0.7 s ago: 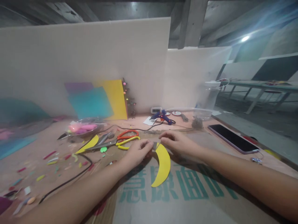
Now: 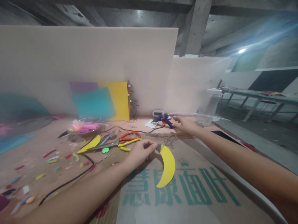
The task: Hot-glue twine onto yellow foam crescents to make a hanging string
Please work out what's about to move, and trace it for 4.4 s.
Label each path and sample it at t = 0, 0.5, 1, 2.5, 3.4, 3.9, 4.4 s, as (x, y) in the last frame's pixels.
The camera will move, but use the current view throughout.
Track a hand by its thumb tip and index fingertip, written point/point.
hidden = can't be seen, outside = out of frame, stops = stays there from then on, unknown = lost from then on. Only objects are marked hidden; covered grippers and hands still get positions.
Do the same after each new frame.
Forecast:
yellow foam banana with grey stem: (169, 166) (168, 166) (167, 166) (160, 217) hidden hidden (160, 166)
blue hot glue gun: (163, 119) (164, 118) (178, 125) (193, 115) (181, 127) (213, 122) (202, 121)
left hand: (158, 144)/(155, 149) (158, 145)/(155, 150) (157, 144)/(153, 149) (166, 170)/(158, 172) unknown
right hand: (172, 125)/(172, 121) (165, 122)/(166, 121) (173, 130)/(170, 129) (185, 117)/(183, 122) (180, 126)/(177, 134) (209, 121)/(206, 128) (195, 122)/(189, 128)

